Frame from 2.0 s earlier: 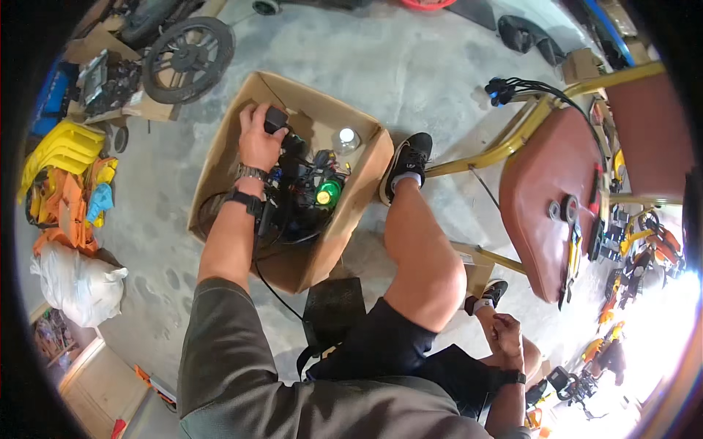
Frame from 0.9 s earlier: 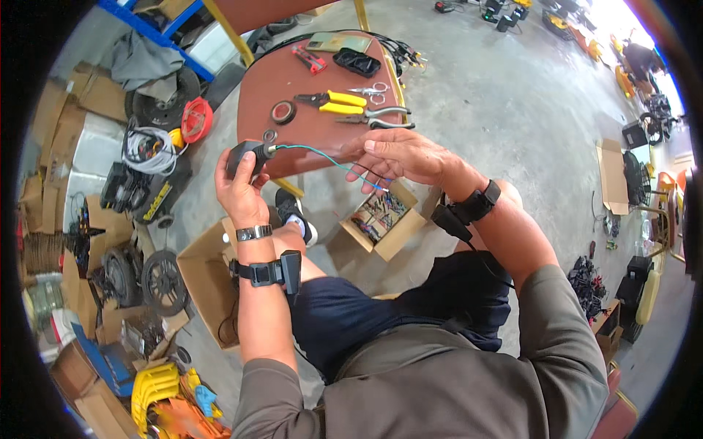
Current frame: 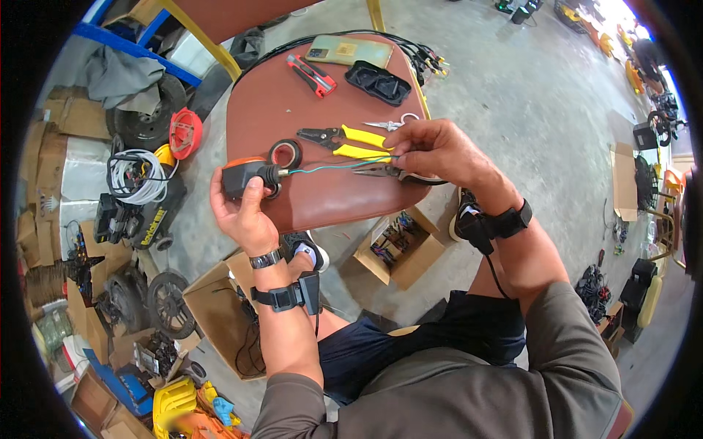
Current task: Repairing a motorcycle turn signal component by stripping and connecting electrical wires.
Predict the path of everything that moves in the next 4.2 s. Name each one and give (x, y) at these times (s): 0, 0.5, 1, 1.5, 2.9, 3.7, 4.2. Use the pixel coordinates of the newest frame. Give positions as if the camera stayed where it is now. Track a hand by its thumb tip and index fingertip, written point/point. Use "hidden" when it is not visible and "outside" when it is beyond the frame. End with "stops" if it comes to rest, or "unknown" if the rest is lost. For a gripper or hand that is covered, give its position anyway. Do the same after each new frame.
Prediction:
black turn signal with amber lens and wires: (246, 177) (257, 164) (253, 166) (255, 165) (259, 164) stops
left hand: (254, 180)/(221, 166) (272, 169)/(228, 152) (273, 174)/(228, 156) (275, 174)/(230, 154) (275, 175)/(236, 151) stops
right hand: (403, 165)/(386, 148) (420, 125)/(411, 111) (423, 113)/(418, 96) (426, 113)/(421, 100) (417, 112)/(409, 100) (418, 109)/(408, 106) (417, 108)/(405, 106)

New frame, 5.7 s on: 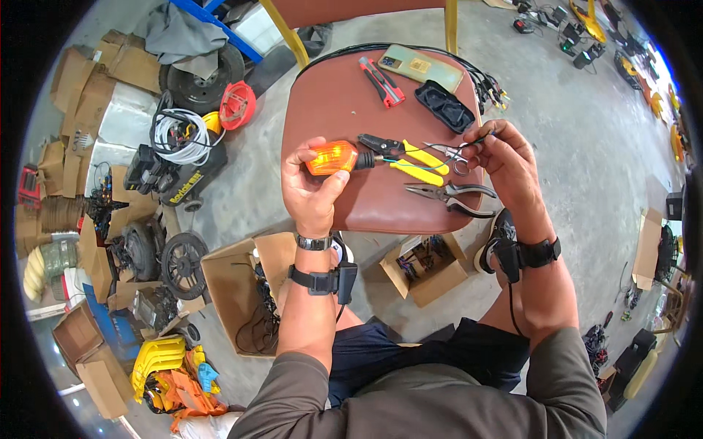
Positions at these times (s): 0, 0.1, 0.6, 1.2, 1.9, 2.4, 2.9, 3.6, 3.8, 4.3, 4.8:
black turn signal with amber lens and wires: (333, 158) (330, 158) (328, 165) (335, 170) (337, 177) (340, 171) (339, 167) (341, 166) (339, 165) (341, 155) (343, 156)
left hand: (345, 174)/(313, 152) (340, 173)/(309, 151) (317, 173)/(303, 149) (314, 175)/(315, 150) (323, 183)/(316, 151) (340, 183)/(317, 141) (339, 183)/(315, 136) (342, 182)/(319, 136) (339, 181)/(316, 135) (339, 177)/(319, 132) (356, 188)/(329, 125)
right hand: (490, 136)/(483, 132) (490, 134)/(483, 131) (464, 147)/(457, 143) (419, 187)/(415, 195) (389, 204)/(388, 209) (399, 203)/(399, 207) (396, 203)/(394, 207) (391, 200)/(390, 197) (391, 201)/(386, 195) stops

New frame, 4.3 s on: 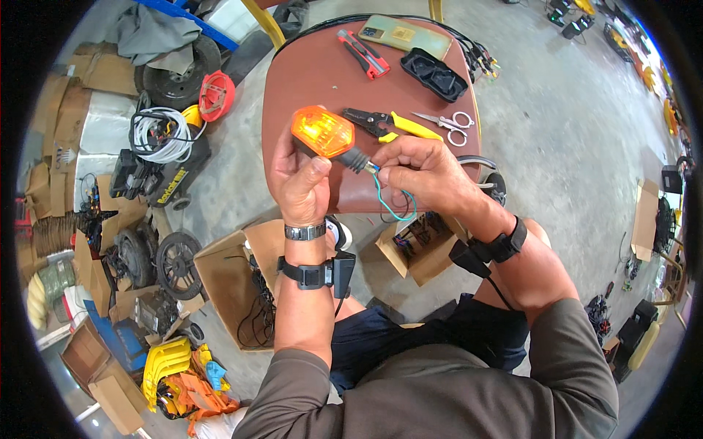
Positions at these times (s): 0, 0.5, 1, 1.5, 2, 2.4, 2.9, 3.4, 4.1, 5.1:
black turn signal with amber lens and wires: (324, 134) (326, 135) (320, 141) (315, 139) (313, 136) (324, 134) (327, 133) (326, 141) (335, 142) (339, 150)
left hand: (324, 157)/(298, 112) (343, 167)/(308, 103) (327, 171)/(310, 107) (316, 169)/(315, 113) (320, 157)/(305, 115) (317, 146)/(301, 108) (309, 143)/(304, 110) (322, 148)/(308, 116) (314, 145)/(313, 118) (324, 157)/(326, 118)
right hand: (384, 180)/(372, 168) (381, 182)/(372, 170) (380, 180)/(374, 172) (385, 180)/(375, 172) (383, 183)/(377, 179) (384, 178)/(379, 174) (389, 170)/(386, 170) (388, 169)/(382, 171) (384, 185)/(382, 187) (383, 193)/(381, 195)

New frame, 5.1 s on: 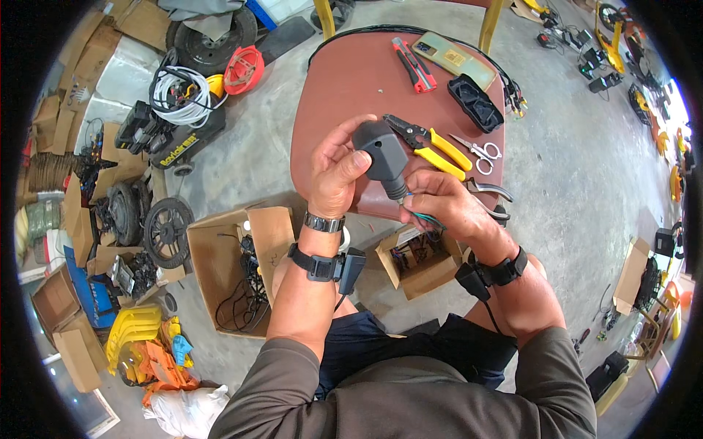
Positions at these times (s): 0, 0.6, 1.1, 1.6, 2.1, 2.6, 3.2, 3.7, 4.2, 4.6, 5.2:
black turn signal with amber lens and wires: (380, 151) (378, 167) (378, 172) (383, 164) (392, 158) (391, 159) (393, 163) (376, 157) (369, 150) (363, 149) (326, 143)
left hand: (368, 155)/(371, 118) (359, 164)/(376, 135) (357, 166)/(379, 139) (373, 152)/(386, 137) (372, 142)/(386, 123) (378, 162)/(379, 126) (387, 181)/(385, 135) (350, 150)/(375, 128) (338, 137)/(371, 117) (356, 147)/(373, 119) (280, 130)/(330, 112)
right hand: (409, 203)/(406, 204) (408, 216)/(404, 219) (409, 214)/(405, 218) (413, 186)/(405, 161) (414, 171)/(403, 157) (413, 179)/(401, 152) (403, 194)/(404, 154) (426, 182)/(404, 165) (416, 179)/(397, 164) (422, 190)/(397, 172) (397, 226)/(388, 217)

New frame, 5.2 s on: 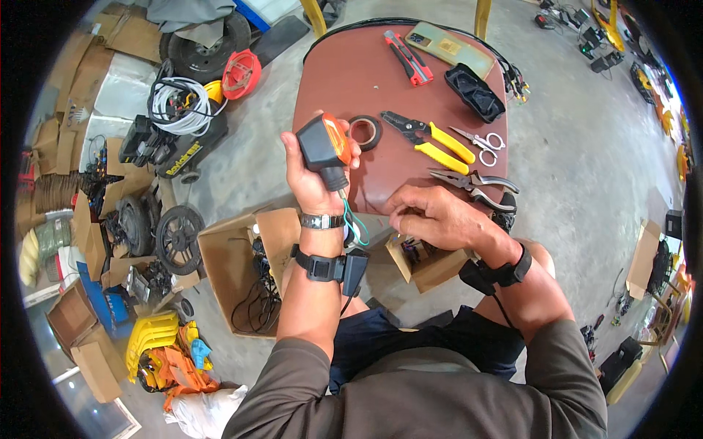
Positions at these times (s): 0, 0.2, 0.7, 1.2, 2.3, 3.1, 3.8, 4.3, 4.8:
black turn signal with amber lens and wires: (324, 145) (322, 143) (326, 140) (322, 142) (342, 135) (356, 127) (361, 132) (367, 132) (361, 131)
left hand: (277, 136)/(325, 113) (276, 135)/(317, 110) (278, 135)/(329, 120) (279, 133)/(316, 115) (295, 133)/(335, 113) (331, 138)/(342, 106) (348, 152)/(346, 104) (353, 151)/(349, 106) (346, 148)/(342, 105)
right hand: (401, 224)/(393, 215) (391, 242)/(381, 223) (380, 268)/(373, 254) (384, 255)/(381, 240) (391, 210)/(393, 206) (404, 192)/(407, 194) stops

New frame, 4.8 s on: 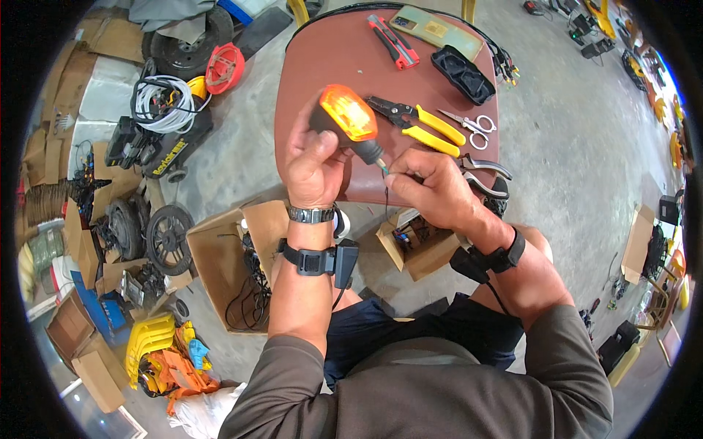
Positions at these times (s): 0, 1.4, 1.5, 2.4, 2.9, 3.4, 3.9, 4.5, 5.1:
black turn signal with amber lens and wires: (345, 116) (338, 115) (337, 116) (344, 119) (338, 121) (342, 112) (327, 115) (279, 114) (285, 116)
left hand: (329, 134)/(325, 91) (316, 115)/(340, 101) (313, 115)/(343, 102) (335, 105)/(336, 108) (340, 104)/(336, 109) (352, 109)/(337, 92) (348, 104)/(306, 89) (291, 97)/(271, 97) (271, 98)/(286, 100)
right hand: (392, 181)/(397, 183) (383, 193)/(384, 189) (382, 190)/(382, 186) (370, 182)/(384, 188) (380, 186)/(390, 184) (388, 171)/(396, 166) (386, 181)/(382, 176) (382, 204)/(380, 201) (388, 190)/(380, 184)

